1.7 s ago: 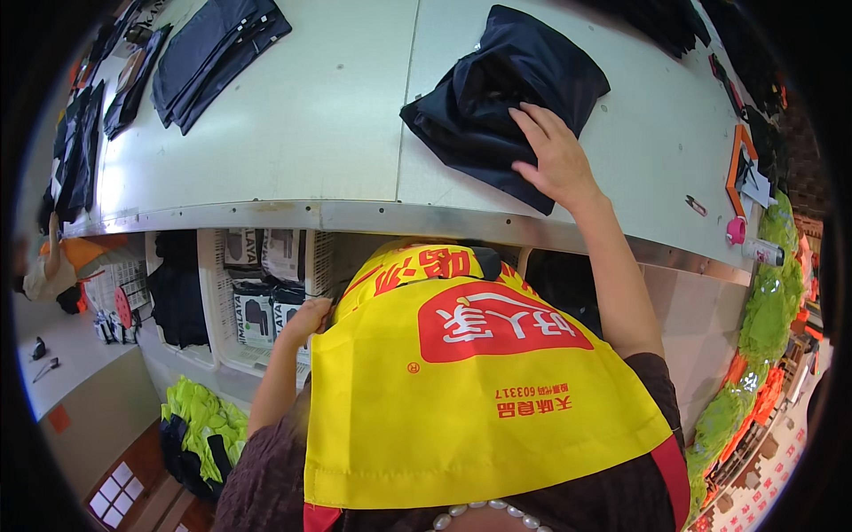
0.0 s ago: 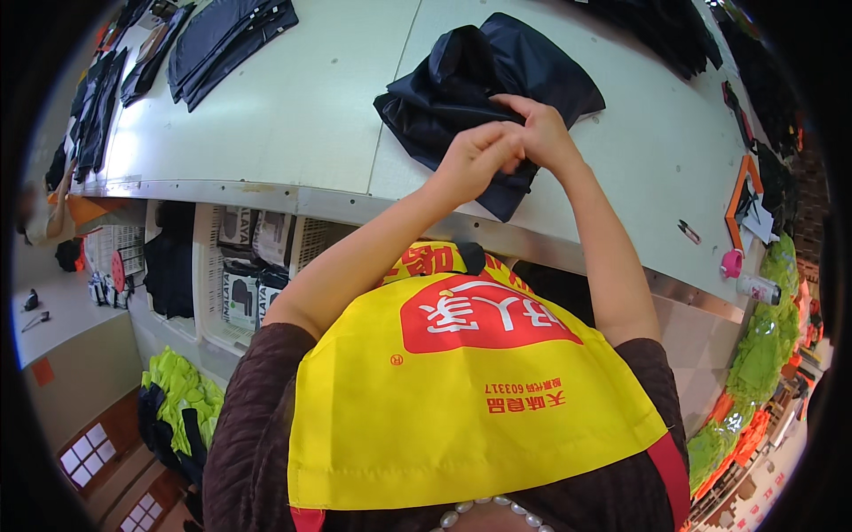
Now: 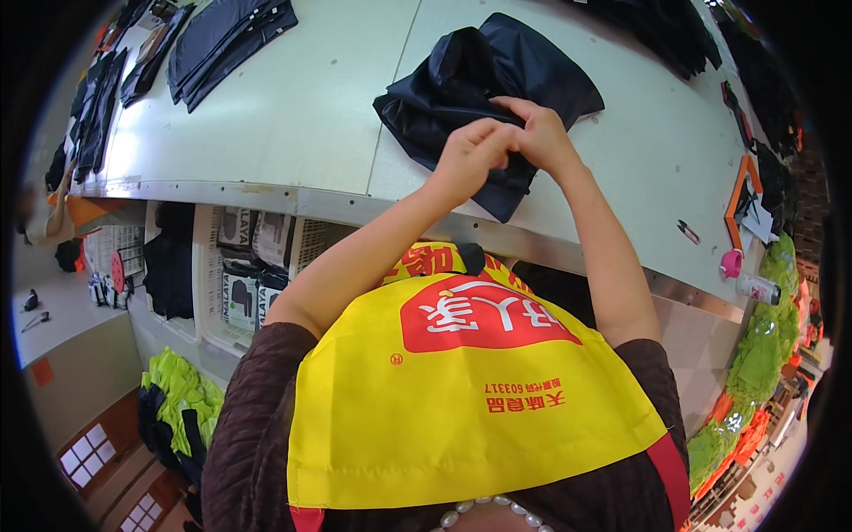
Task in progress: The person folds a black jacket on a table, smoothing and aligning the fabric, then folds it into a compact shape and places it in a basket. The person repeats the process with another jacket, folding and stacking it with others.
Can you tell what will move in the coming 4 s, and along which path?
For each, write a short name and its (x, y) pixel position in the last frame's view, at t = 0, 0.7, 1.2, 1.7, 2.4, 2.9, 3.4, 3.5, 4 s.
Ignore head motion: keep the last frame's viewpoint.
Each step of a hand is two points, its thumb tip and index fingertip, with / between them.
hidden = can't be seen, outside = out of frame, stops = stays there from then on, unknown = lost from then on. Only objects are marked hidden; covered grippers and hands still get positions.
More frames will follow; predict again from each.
navy zip pouch with packed jacket: (487, 106) (484, 107) (505, 91) (501, 96) (492, 84) (496, 88) (483, 75) (477, 77) (475, 82)
left hand: (508, 142)/(508, 154) (309, 349)/(307, 352) (352, 123)/(353, 116) (429, 137)/(431, 133) (424, 126)/(419, 125) (440, 148)/(446, 133) (431, 151)/(427, 140) (419, 149)/(412, 139) (467, 202)/(464, 192)
right hand: (499, 126)/(496, 102) (491, 138)/(497, 119) (252, 497)/(258, 416) (433, 159)/(461, 93) (474, 140)/(477, 99) (475, 102)/(485, 88) (460, 118)/(460, 81) (449, 132)/(440, 103) (427, 129)/(411, 117)

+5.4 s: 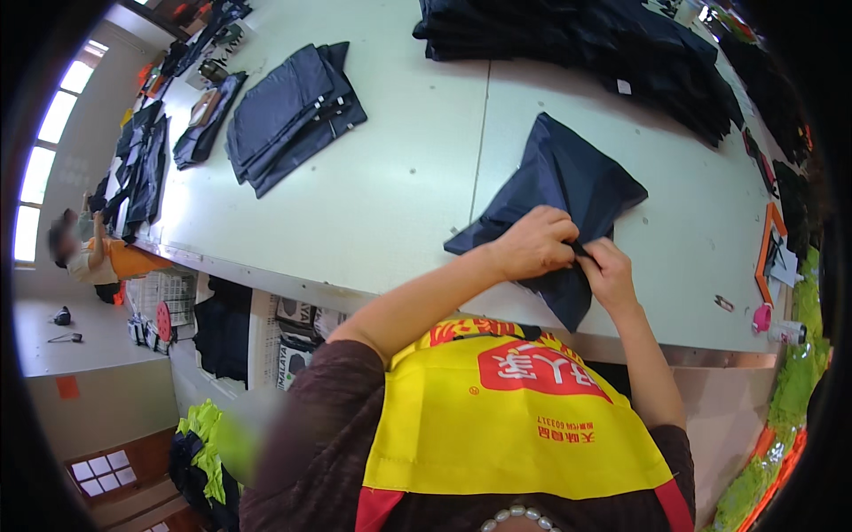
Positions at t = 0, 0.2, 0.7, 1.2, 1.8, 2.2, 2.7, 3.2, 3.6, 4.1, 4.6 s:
navy zip pouch with packed jacket: (556, 210) (557, 210) (553, 212) (551, 210) (563, 242) (565, 245) (566, 246) (574, 267) (576, 260) (583, 246) (547, 248)
left hand: (563, 268)/(559, 261) (563, 269)/(562, 263) (572, 278)/(572, 273) (571, 278)/(571, 271) (498, 238)/(496, 241) (538, 268)/(514, 256) (536, 292)/(525, 260) (534, 272)/(520, 255) (571, 260)/(570, 213) (582, 219)/(570, 180) (532, 322)/(519, 282)
right hand: (582, 259)/(582, 254) (584, 271)/(592, 252) (601, 278)/(601, 286) (591, 276)/(592, 284) (490, 277)/(493, 282) (577, 293)/(585, 300) (567, 294)/(571, 295) (518, 312)/(526, 314) (585, 245)/(619, 212) (607, 214)/(617, 191) (610, 217)/(593, 208)

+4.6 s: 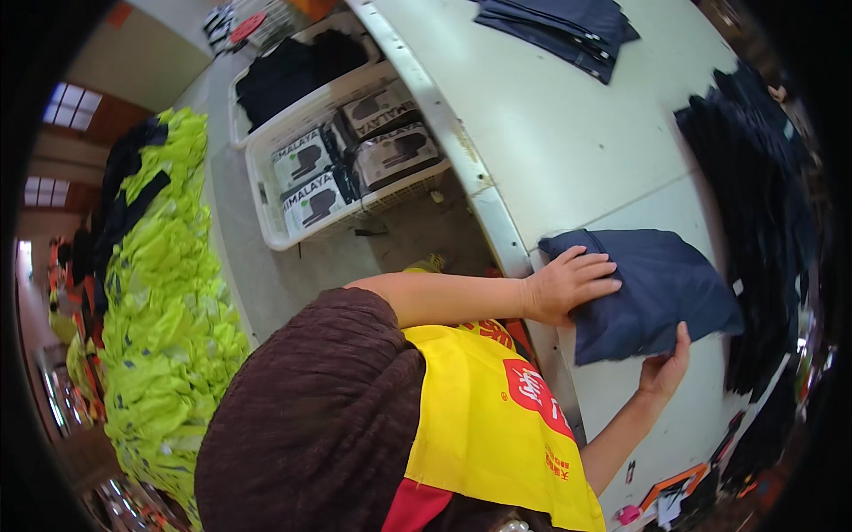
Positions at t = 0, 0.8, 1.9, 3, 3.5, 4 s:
navy zip pouch with packed jacket: (639, 293) (316, 140) hidden hidden hidden hidden
navy hooded rain jacket: hidden hidden hidden (434, 439) (463, 464) (438, 364)
left hand: (575, 322)/(616, 288) (258, 149)/(267, 159) (506, 288)/(512, 286) (584, 418)/(613, 404) (575, 408)/(589, 411) (462, 264)/(465, 265)
right hand: (684, 326)/(674, 310) (353, 130)/(373, 101) (426, 367)/(430, 370) (465, 409)/(464, 408) (447, 443)/(445, 431) (386, 503)/(393, 470)

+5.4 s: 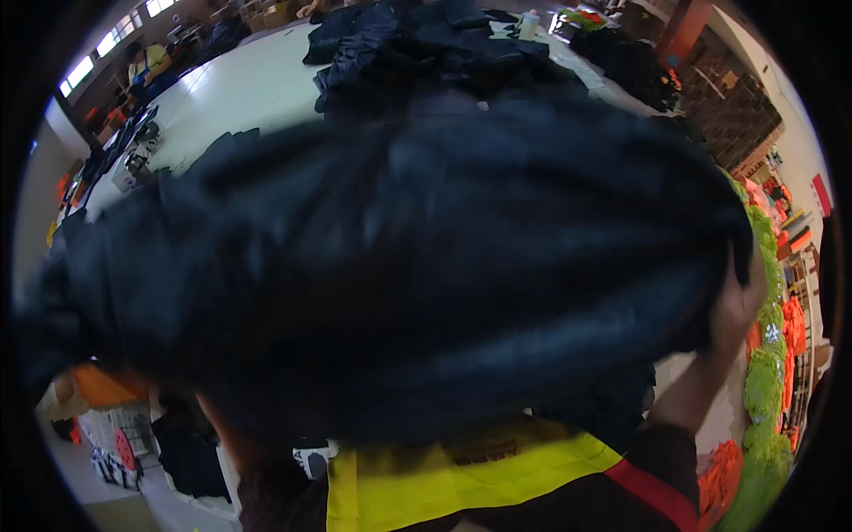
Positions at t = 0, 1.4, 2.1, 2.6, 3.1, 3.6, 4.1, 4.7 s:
navy hooded rain jacket: (399, 259) (378, 221) (399, 209) (403, 235) (408, 235) (412, 244) (409, 232) (406, 236)
left hand: (173, 286)/(158, 282) (433, 218)/(424, 186) (416, 236)/(419, 211) (403, 223)/(408, 222) (344, 224)/(335, 201) (336, 232)/(339, 221) (339, 202)/(341, 201) (300, 207)/(299, 199)
right hand: (724, 244)/(726, 208) (383, 64)/(374, 52) (459, 214)/(459, 207) (408, 262)/(409, 264) (496, 238)/(480, 224) (510, 215)/(510, 205) (439, 231)/(432, 209) (446, 232)/(443, 207)

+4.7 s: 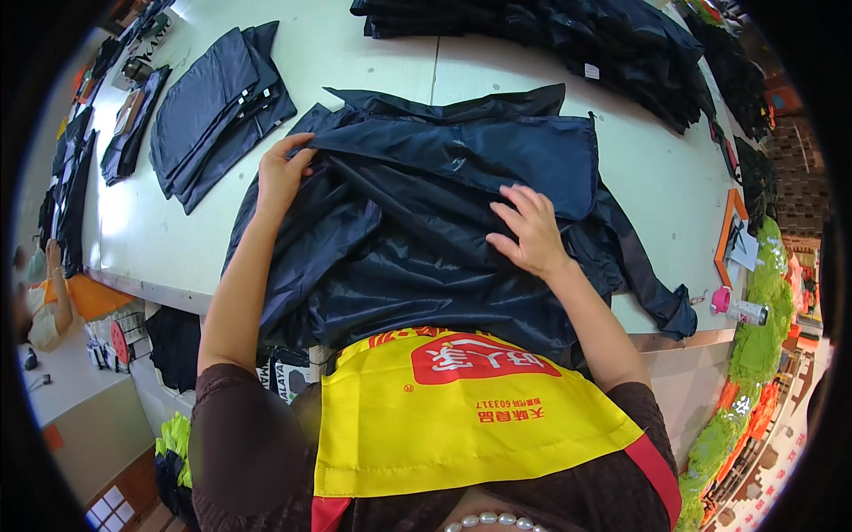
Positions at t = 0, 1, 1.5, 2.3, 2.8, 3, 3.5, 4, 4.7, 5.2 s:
navy hooded rain jacket: (439, 229) (438, 229) (437, 226) (437, 228) (433, 221) (414, 225) (413, 225) (426, 229) stops
left hand: (310, 154)/(311, 139) (442, 231)/(445, 189) (342, 171)/(349, 165) (334, 160)/(348, 147) (476, 267)/(492, 211) (481, 263)/(481, 214) (372, 184)/(358, 162) (427, 212)/(438, 183) (435, 188)/(420, 199) (421, 207)/(429, 186)
right hand: (491, 240)/(499, 204) (525, 192)/(534, 195) (516, 187)/(537, 193) (541, 173)/(553, 170) (569, 171)/(582, 157) (477, 185)/(483, 161) (460, 216)/(457, 189) (453, 204)/(455, 168) (486, 194)/(495, 192) (461, 226)/(450, 191)

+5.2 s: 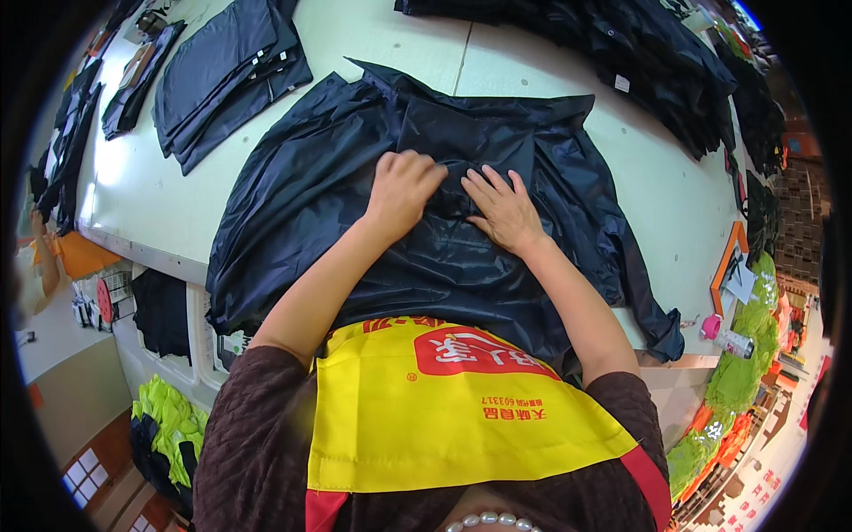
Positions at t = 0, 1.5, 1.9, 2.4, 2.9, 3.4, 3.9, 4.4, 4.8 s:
navy hooded rain jacket: (433, 219) (435, 215) (439, 211) (439, 202) (423, 186) (432, 187) (436, 193) (440, 192) (444, 196)
left hand: (432, 192)/(444, 172) (462, 158)/(455, 149) (468, 142)/(464, 135) (461, 135)/(471, 120) (481, 102)/(480, 96) (500, 101)/(496, 96) (527, 110)/(523, 110) (540, 132)/(539, 123) (555, 126)/(551, 119)
right hand: (470, 217)/(464, 180) (472, 173)/(476, 162) (473, 153)/(481, 141) (472, 106)/(474, 101) (481, 77)/(484, 77) (542, 114)/(549, 113) (552, 110)/(555, 110) (560, 108)/(556, 106) (572, 128)/(571, 123)

